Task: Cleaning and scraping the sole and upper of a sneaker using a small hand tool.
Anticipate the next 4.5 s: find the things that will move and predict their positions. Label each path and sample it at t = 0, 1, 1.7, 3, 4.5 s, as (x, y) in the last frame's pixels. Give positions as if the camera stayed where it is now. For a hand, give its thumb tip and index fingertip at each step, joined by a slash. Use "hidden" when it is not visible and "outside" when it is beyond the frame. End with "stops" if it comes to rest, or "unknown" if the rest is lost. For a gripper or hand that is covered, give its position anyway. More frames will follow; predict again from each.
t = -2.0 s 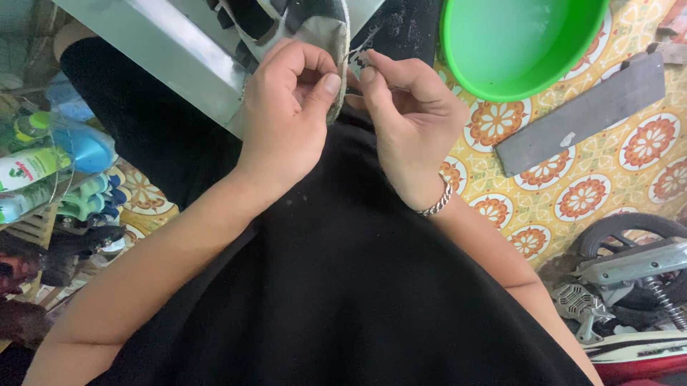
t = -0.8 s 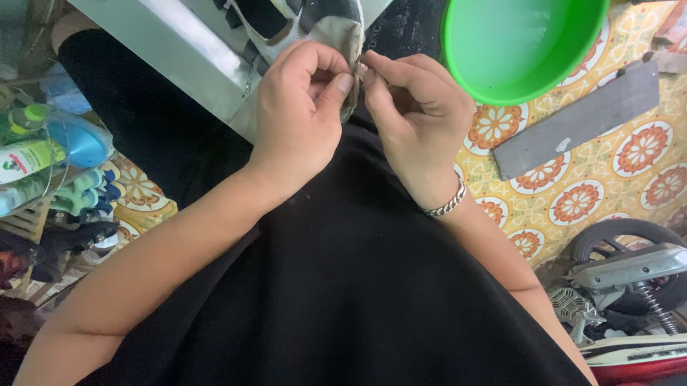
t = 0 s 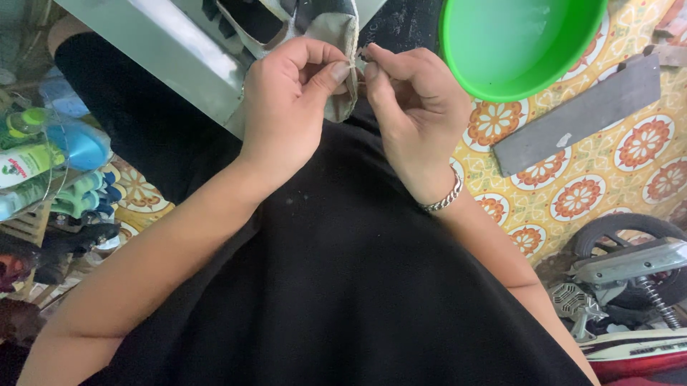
black and white sneaker: (306, 26) (311, 29) (312, 29) (314, 26) (299, 8)
small metal scraping blade: (362, 60) (360, 62) (363, 64) (365, 91) (373, 33)
left hand: (345, 63)/(346, 63) (352, 66)/(348, 68) (355, 62)/(350, 66) (355, 60)/(346, 63) (302, 47)/(318, 47)
right hand: (373, 64)/(374, 52) (371, 68)/(369, 53) (373, 73)/(371, 62) (376, 90)/(371, 81) (385, 41)/(386, 28)

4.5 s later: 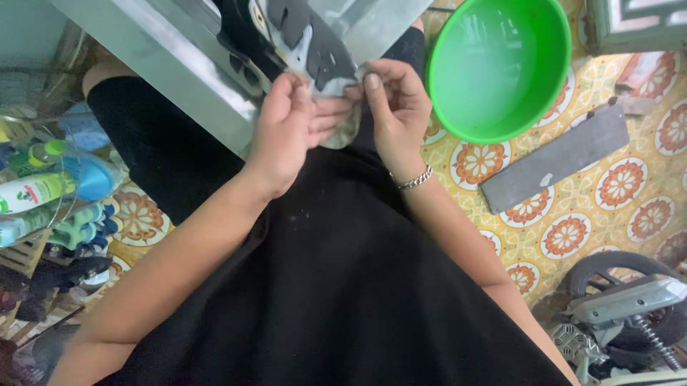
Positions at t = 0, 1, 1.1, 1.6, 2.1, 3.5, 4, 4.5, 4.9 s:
black and white sneaker: (301, 54) (286, 23) (289, 37) (307, 144) (296, 119) (260, 139) (247, 129) (250, 175) (252, 218)
small metal scraping blade: (362, 73) (418, 90) (426, 92) (419, 4) outside outside outside (336, 112) (319, 179)
left hand: (303, 84)/(316, 84) (335, 116)/(342, 78) (341, 114)/(328, 75) (332, 110)/(319, 88) (310, 156)/(296, 128) (310, 171)/(256, 119) (280, 123)/(276, 82) (300, 141)/(298, 130) (305, 196)/(303, 186)
right hand: (372, 79)/(372, 69) (424, 96)/(421, 87) (429, 96)/(429, 86) (420, 18)/outside (407, 15)/outside (439, 28)/outside (415, 13)/outside (347, 106)/(351, 104) (328, 171)/(332, 170)

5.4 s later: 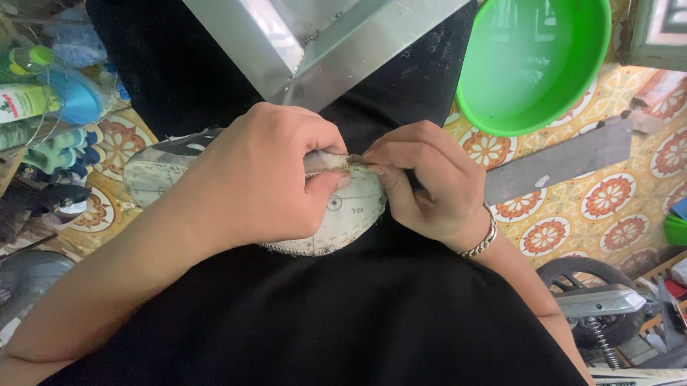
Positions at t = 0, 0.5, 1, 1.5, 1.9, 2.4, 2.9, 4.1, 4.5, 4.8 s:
black and white sneaker: (270, 191) (267, 196) (267, 198) (270, 198) (276, 197) (274, 198) (277, 201) (269, 197) (304, 153) (307, 137)
small metal scraping blade: (356, 160) (348, 166) (346, 170) (351, 177) (360, 184) (350, 193) (362, 189) (410, 153) (451, 69) (430, 60)
left hand: (339, 178)/(337, 165) (331, 185)/(323, 171) (328, 188)/(317, 181) (327, 194)/(314, 190) (342, 216)/(321, 195) (342, 205)/(321, 205) (346, 219)/(330, 182) (362, 210)/(326, 155) (353, 120)/(344, 119) (376, 84)/(363, 90)
right hand: (374, 153)/(377, 154) (374, 163)/(366, 161) (371, 164)/(364, 164) (369, 160)/(368, 166) (364, 172)/(372, 172) (365, 178)/(370, 178) (371, 176)/(377, 182) (417, 146)/(424, 153) (452, 77)/(462, 75) (438, 62)/(444, 58)

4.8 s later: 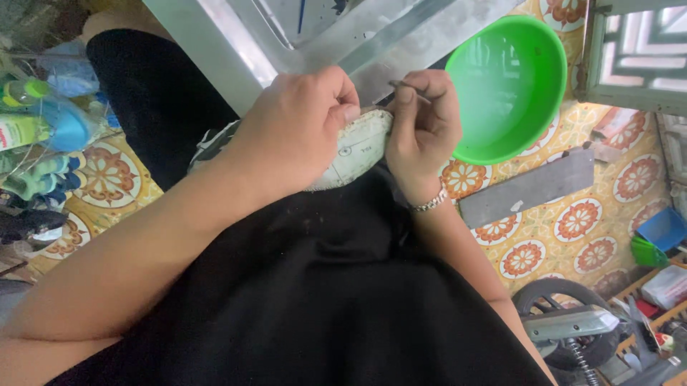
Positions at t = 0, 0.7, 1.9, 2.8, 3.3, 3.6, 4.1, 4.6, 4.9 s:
black and white sneaker: (301, 148) (303, 143) (306, 144) (311, 140) (312, 138) (313, 137) (313, 136) (316, 133) (320, 130)
small metal scraping blade: (401, 86) (369, 117) (369, 117) (410, 107) (403, 128) (394, 127) (388, 128) (393, 130) (412, 134)
left hand: (358, 103)/(348, 109) (358, 110)/(349, 118) (356, 111)/(349, 113) (363, 119)/(359, 106) (372, 127)/(364, 121) (371, 122)/(363, 116) (369, 123)/(363, 120) stops
right hand: (408, 88)/(413, 84) (376, 114)/(384, 112) (384, 110)/(384, 106) (415, 105)/(417, 107) (416, 121)/(420, 121) (407, 119)/(415, 121) (398, 122)/(403, 120) (407, 130)/(410, 127) (426, 124)/(429, 127)

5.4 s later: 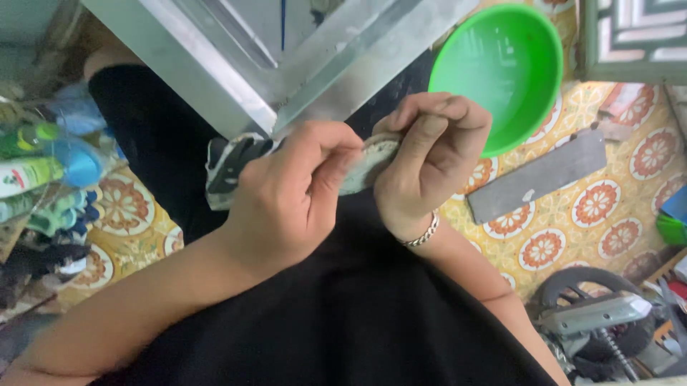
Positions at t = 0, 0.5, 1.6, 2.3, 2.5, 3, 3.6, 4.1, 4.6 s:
black and white sneaker: (301, 166) (304, 190) (314, 169) (307, 159) (303, 156) (310, 188) stops
small metal scraping blade: (432, 114) (423, 182) (467, 103) (475, 88) (450, 96) (392, 156) (357, 180) stops
left hand: (355, 149)/(348, 139) (338, 192)/(334, 184) (248, 142)/(257, 137) (352, 168)/(345, 153) (338, 169)/(327, 163) (351, 177)/(358, 183) (351, 177)/(355, 184) stops
right hand: (427, 114)/(430, 114) (432, 173)/(460, 174) (470, 105)/(474, 110) (472, 94)/(477, 97) (451, 103)/(462, 105) (404, 141)/(408, 139) (363, 173)/(374, 166) stops

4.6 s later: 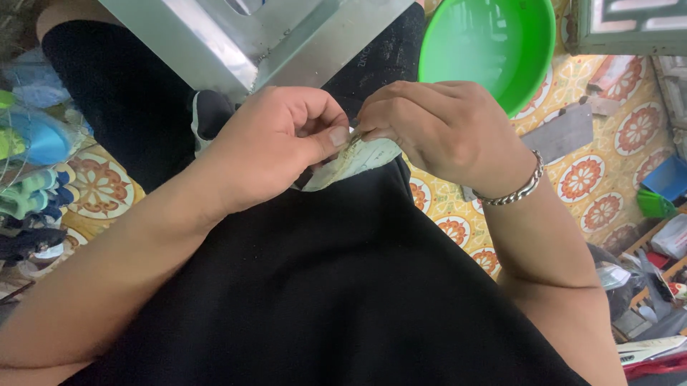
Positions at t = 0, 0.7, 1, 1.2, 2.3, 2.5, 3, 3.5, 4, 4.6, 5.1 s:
black and white sneaker: (298, 148) (299, 148) (300, 145) (295, 140) (281, 147) (283, 152) (285, 154) (286, 154) (285, 154) (287, 148) (288, 149)
small metal scraping blade: (356, 135) (365, 125) (406, 111) (430, 79) (417, 127) (386, 137) (373, 156) (363, 162) (363, 163) (374, 162) (403, 126)
left hand: (348, 132)/(349, 144) (347, 136)/(345, 144) (338, 138)/(335, 147) (340, 136)/(332, 146) (343, 159)/(336, 152) (340, 149)/(332, 152) (350, 154)/(340, 157) (350, 157)/(340, 161) (350, 158)/(341, 162) (353, 164)/(349, 159) (371, 163)/(361, 158)
right hand: (364, 130)/(377, 123) (372, 123)/(379, 114) (410, 91)/(416, 93) (437, 81)/(442, 77) (431, 121)/(437, 119) (409, 125)/(414, 125) (385, 147)/(393, 143) (378, 154)/(385, 149) (381, 160)/(385, 152) (391, 161)/(397, 155) (410, 121)/(413, 124)

